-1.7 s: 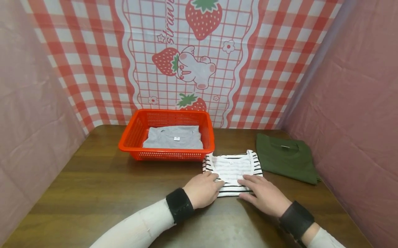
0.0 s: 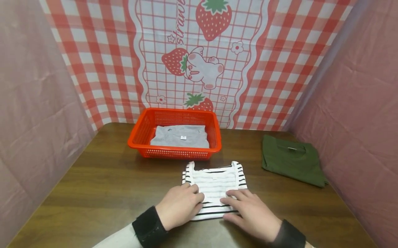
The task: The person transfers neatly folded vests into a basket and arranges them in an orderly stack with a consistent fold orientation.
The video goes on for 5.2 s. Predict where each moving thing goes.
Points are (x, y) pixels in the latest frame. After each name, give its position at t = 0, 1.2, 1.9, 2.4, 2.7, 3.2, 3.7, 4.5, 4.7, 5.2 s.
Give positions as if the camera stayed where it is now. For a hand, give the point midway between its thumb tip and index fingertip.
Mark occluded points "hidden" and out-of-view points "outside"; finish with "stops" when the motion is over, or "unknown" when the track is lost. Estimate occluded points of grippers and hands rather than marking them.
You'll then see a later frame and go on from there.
black-and-white striped vest: (215, 191) (202, 191) stops
left hand: (206, 203) (189, 191) (182, 181) (173, 177) (174, 179) (174, 181) (176, 183) (180, 184) stops
right hand: (225, 207) (213, 200) (227, 177) (233, 178) (235, 180) (233, 186) (229, 191) (226, 190) stops

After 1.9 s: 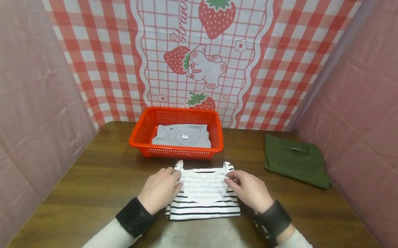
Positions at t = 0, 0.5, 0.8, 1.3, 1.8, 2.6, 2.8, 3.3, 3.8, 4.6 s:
left hand: (184, 182) (175, 177) (175, 179) (176, 181) (177, 183) (181, 184) (182, 184) (183, 185) (183, 181) (183, 181)
right hand: (229, 178) (235, 179) (237, 181) (235, 187) (231, 191) (227, 191) (227, 191) (227, 192) (228, 189) (229, 189)

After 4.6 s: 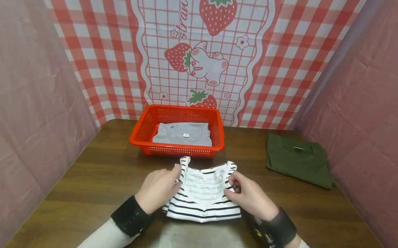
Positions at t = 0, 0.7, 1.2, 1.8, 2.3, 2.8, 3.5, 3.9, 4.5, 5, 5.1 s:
black-and-white striped vest: (203, 192) (206, 192) (208, 191) (208, 187) (206, 182) (204, 175) (197, 156) (194, 144) (190, 130) (187, 122) (186, 122)
left hand: (183, 179) (185, 179) (186, 178) (185, 175) (183, 169) (180, 165) (173, 145) (170, 133) (167, 118) (167, 110) (168, 110)
right hand: (230, 188) (234, 186) (236, 185) (238, 183) (238, 178) (235, 170) (230, 151) (226, 136) (220, 122) (216, 116) (215, 116)

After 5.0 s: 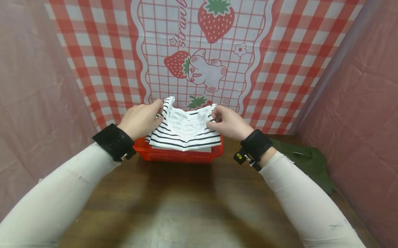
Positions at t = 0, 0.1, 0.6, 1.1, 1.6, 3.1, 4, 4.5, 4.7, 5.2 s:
black-and-white striped vest: (186, 128) (185, 128) (184, 126) (184, 128) (184, 132) (184, 139) stops
left hand: (166, 116) (167, 116) (167, 114) (169, 116) (170, 122) (171, 137) (169, 142) (168, 143) (169, 142) (170, 138)
right hand: (214, 122) (214, 121) (210, 120) (209, 121) (207, 126) (207, 134) (207, 135) (207, 139) stops

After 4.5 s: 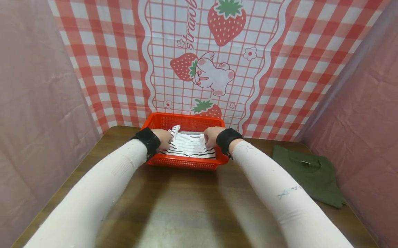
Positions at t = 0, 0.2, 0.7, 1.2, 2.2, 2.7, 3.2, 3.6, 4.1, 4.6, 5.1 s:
left hand: (172, 147) (173, 145) (174, 142) (178, 135) (186, 140) (186, 151) (188, 154) (191, 156) (194, 163) (200, 167) (202, 168)
right hand: (213, 144) (213, 145) (214, 145) (214, 142) (219, 146) (220, 154) (221, 158) (224, 161) (226, 164) (231, 169) (237, 170)

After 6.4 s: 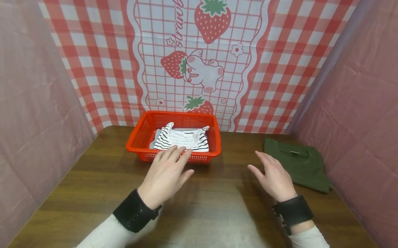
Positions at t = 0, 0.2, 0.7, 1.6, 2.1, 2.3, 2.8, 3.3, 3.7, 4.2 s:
dark green folded vest: (296, 164) (296, 164) (296, 164) (296, 164) (296, 164) (296, 164) (295, 164) (293, 166) (289, 169) (288, 170)
left hand: (196, 162) (196, 162) (200, 166) (218, 171) (222, 173) (224, 174) (224, 175) (223, 177) (222, 177) (225, 180)
right hand: (256, 159) (259, 159) (263, 161) (268, 167) (268, 171) (268, 172) (267, 173) (266, 178) (263, 182) (260, 186)

